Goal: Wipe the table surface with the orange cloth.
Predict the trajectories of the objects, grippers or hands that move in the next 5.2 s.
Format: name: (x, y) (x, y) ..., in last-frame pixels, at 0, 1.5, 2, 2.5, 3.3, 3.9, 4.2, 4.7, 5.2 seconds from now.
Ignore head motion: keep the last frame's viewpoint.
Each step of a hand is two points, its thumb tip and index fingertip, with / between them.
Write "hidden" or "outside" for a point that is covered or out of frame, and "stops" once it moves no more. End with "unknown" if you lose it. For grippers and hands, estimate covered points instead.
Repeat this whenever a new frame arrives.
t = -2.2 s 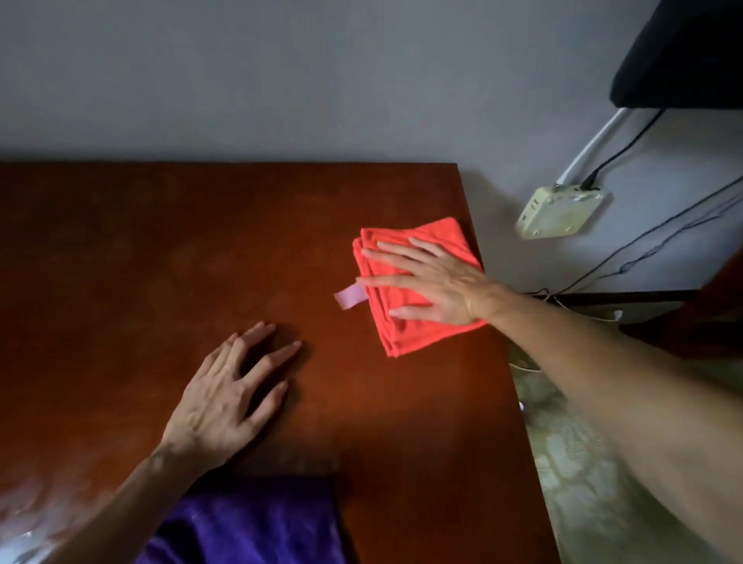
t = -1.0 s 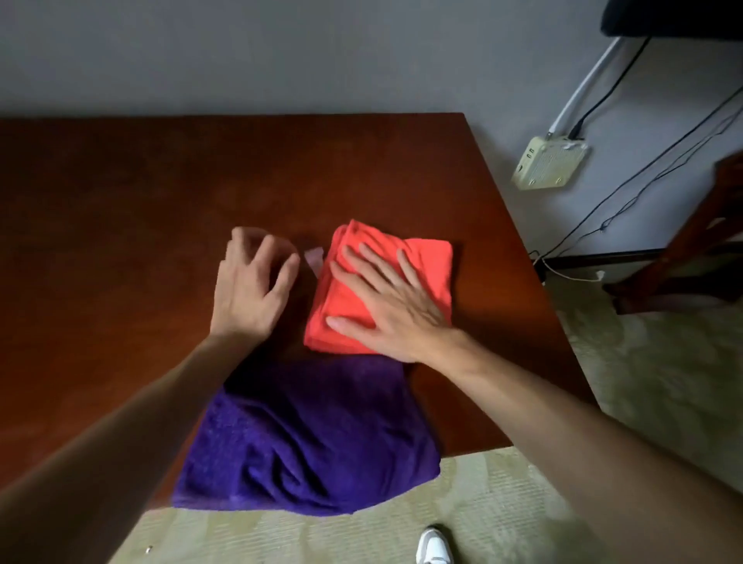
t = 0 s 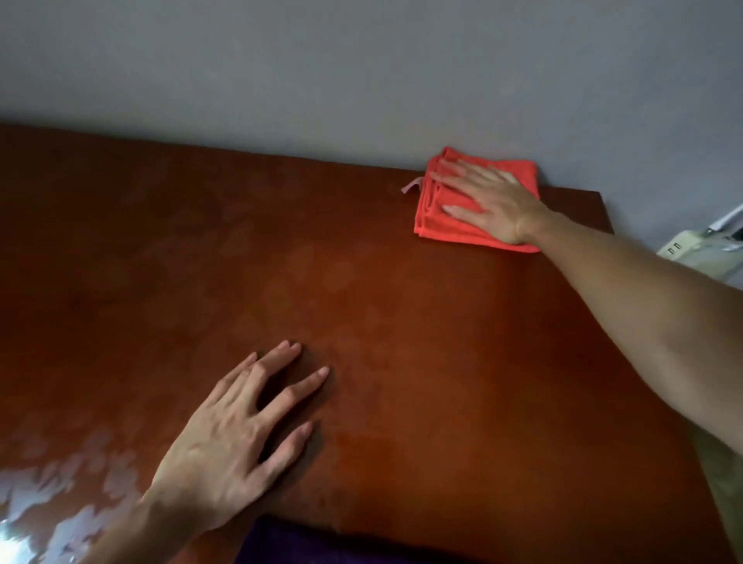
orange folded cloth: (477, 200) (372, 259) (382, 199) (271, 378) (275, 236) (285, 219) (185, 367) outside (154, 284)
left hand: (307, 421)/(322, 365) (181, 438)/(215, 390) (185, 434)/(219, 382) (131, 409)/(146, 380) (42, 421)/(93, 375) (41, 415)/(92, 372) (16, 418)/(65, 380) outside outside
right hand: (443, 207)/(433, 173) (337, 274)/(330, 229) (337, 204)/(343, 168) (207, 400)/(232, 325) (248, 253)/(237, 218) (239, 223)/(249, 183) (123, 391)/(153, 315) outside (119, 312)/(121, 263)

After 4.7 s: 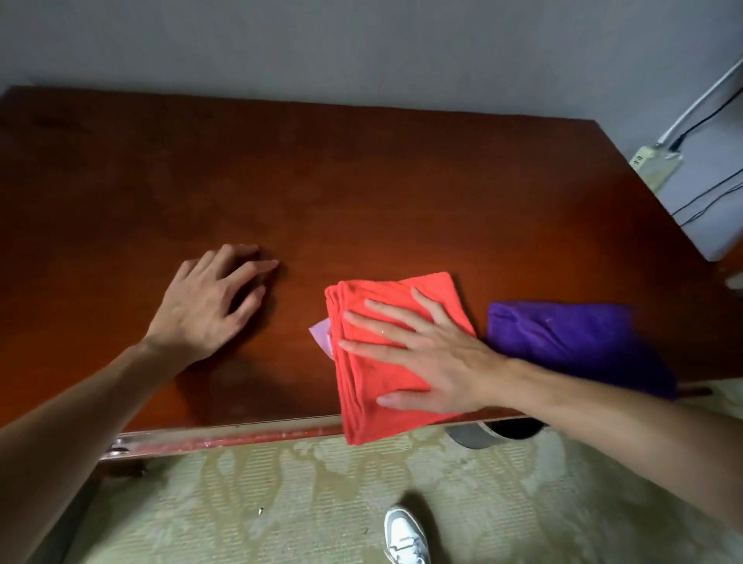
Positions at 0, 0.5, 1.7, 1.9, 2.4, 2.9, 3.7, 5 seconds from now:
orange folded cloth: (404, 355) (356, 183) (310, 325) (303, 351) (288, 211) (286, 122) (204, 345) (239, 120)
left hand: (261, 288)/(270, 266) (238, 279)/(255, 257) (207, 264)/(218, 241) (184, 281)/(198, 258) (176, 274)/(191, 251) (179, 270)/(194, 246) (116, 282)/(133, 258) (67, 289)/(95, 259)
right hand: (378, 393)/(347, 337) (340, 203)/(315, 177) (266, 354)/(262, 295) (269, 392)/(244, 334) (280, 240)/(248, 213) (256, 131)/(248, 106) (163, 386)/(149, 322) (205, 127)/(205, 101)

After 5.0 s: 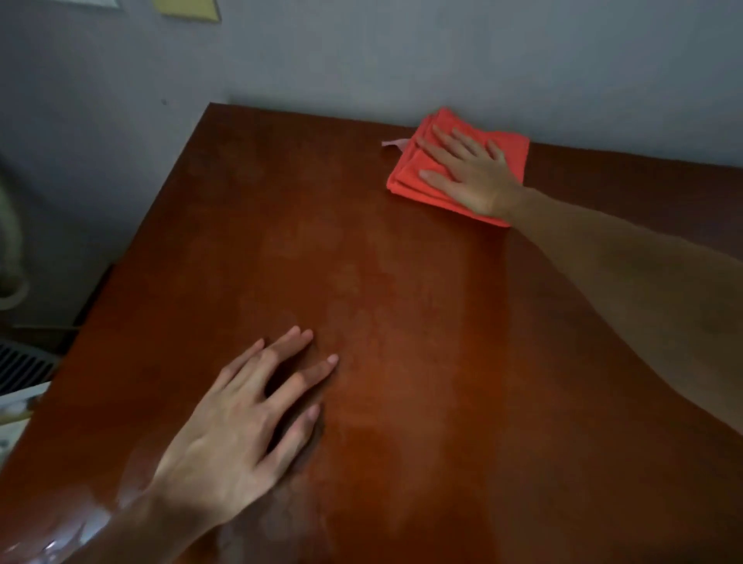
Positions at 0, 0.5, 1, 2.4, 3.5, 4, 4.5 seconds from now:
orange folded cloth: (461, 166) (413, 440) (385, 431) (321, 348) (299, 171) (311, 156) (170, 412)
left hand: (316, 406)/(333, 356) (271, 394)/(290, 362) (203, 395)/(231, 349) (189, 372)/(203, 319) (128, 397)/(163, 356) (118, 379)/(145, 331) (54, 382)/(88, 343)
right hand: (422, 173)/(420, 138) (351, 475)/(357, 379) (357, 470)/(321, 403) (265, 364)/(277, 292) (263, 192)/(253, 161) (268, 162)/(271, 128) (95, 458)/(124, 361)

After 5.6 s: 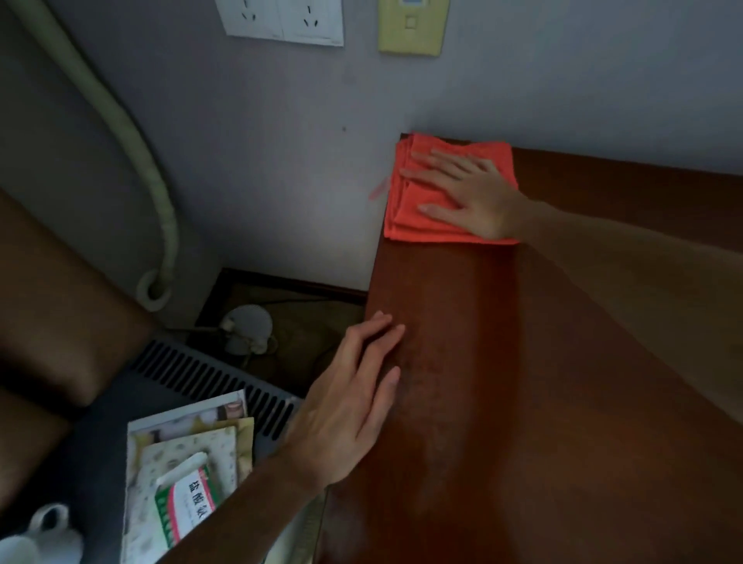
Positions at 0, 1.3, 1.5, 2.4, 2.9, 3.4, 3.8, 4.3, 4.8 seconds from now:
orange folded cloth: (452, 192) (410, 554) (411, 553) (422, 463) (382, 555) (419, 322) (441, 173) (478, 254) outside
left hand: (396, 367)/(400, 324) (399, 467)/(388, 397) (412, 472)/(389, 443) (389, 523)/(387, 434) (304, 448)/(312, 421) (343, 387)/(346, 359) (412, 379)/(412, 340) (409, 371)/(404, 332) (451, 454)/(445, 408)
right hand: (421, 205)/(406, 170) (484, 506)/(486, 430) (433, 498)/(460, 436) (395, 453)/(406, 373) outside/(316, 494) (392, 346)/(361, 294) (405, 184)/(396, 150) (436, 252)/(447, 208) outside/(474, 546)

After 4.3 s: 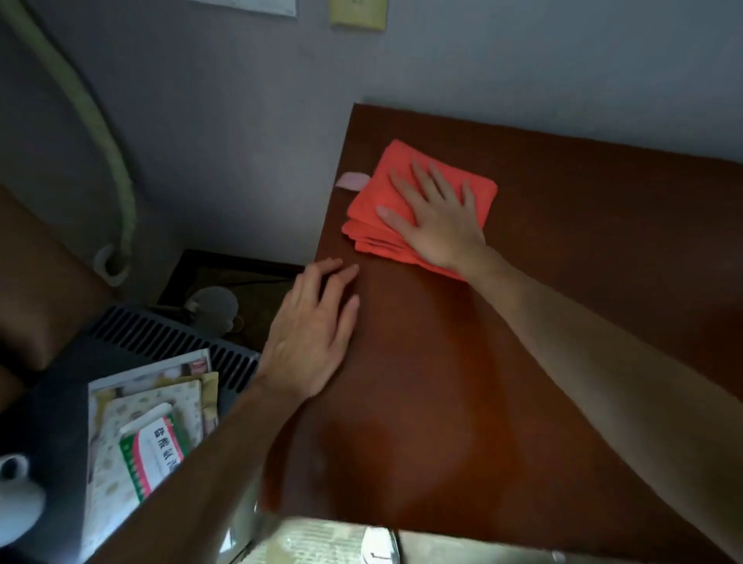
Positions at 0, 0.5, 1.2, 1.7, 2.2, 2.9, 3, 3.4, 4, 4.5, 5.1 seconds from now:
orange folded cloth: (420, 209) (473, 468) (490, 149) (530, 265) (594, 481) (579, 172) (578, 163) (600, 223) outside (694, 267) (683, 206)
left hand: (354, 300)/(352, 272) (387, 361)/(386, 331) (432, 359)/(432, 316) (440, 358)/(436, 317) (489, 403)/(477, 359) (536, 401)/(544, 352) (536, 398)/(544, 349) (542, 388)/(544, 347) (588, 410)/(570, 371) (663, 395)/(638, 345) (662, 387)/(638, 336)
right hand: (382, 206)/(393, 169) (441, 511)/(405, 434) (466, 147)/(458, 120) (499, 269)/(503, 225) (560, 493)/(534, 415) (559, 173)/(538, 148) (556, 166)/(538, 139) (577, 221)/(577, 188) (723, 559)/(684, 484) (677, 274)/(644, 237) (661, 203)/(660, 171)

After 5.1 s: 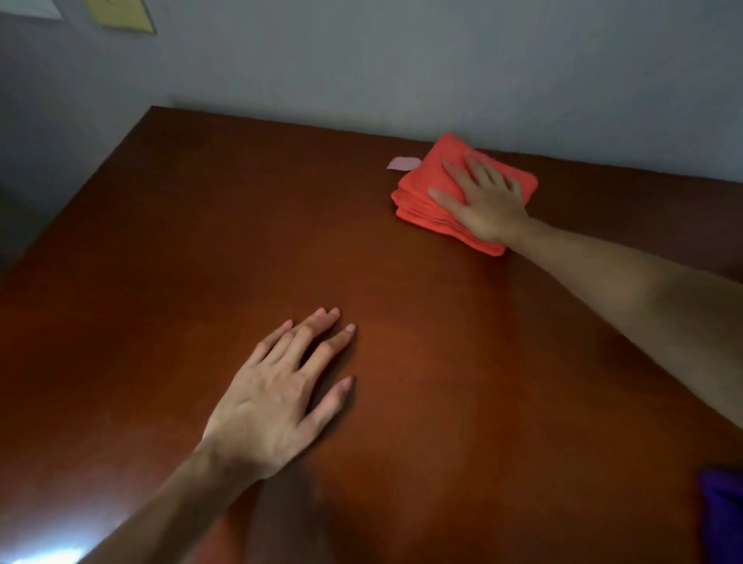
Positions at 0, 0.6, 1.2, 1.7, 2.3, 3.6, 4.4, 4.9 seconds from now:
orange folded cloth: (464, 195) (516, 550) (549, 287) (556, 192) (593, 515) (645, 206) outside outside
left hand: (349, 379)/(352, 325) (367, 419)/(366, 375) (446, 402)/(457, 359) (444, 396)/(458, 350) (443, 405)/(445, 367) (611, 362)/(611, 327) (706, 382)/(674, 347) (742, 398)/outside
right hand: (434, 192)/(446, 162) outside/(464, 472) (534, 299)/(502, 256) (531, 192)/(530, 163) (559, 550)/(551, 444) (625, 211)/(618, 178) outside/(719, 350) outside/(715, 229)

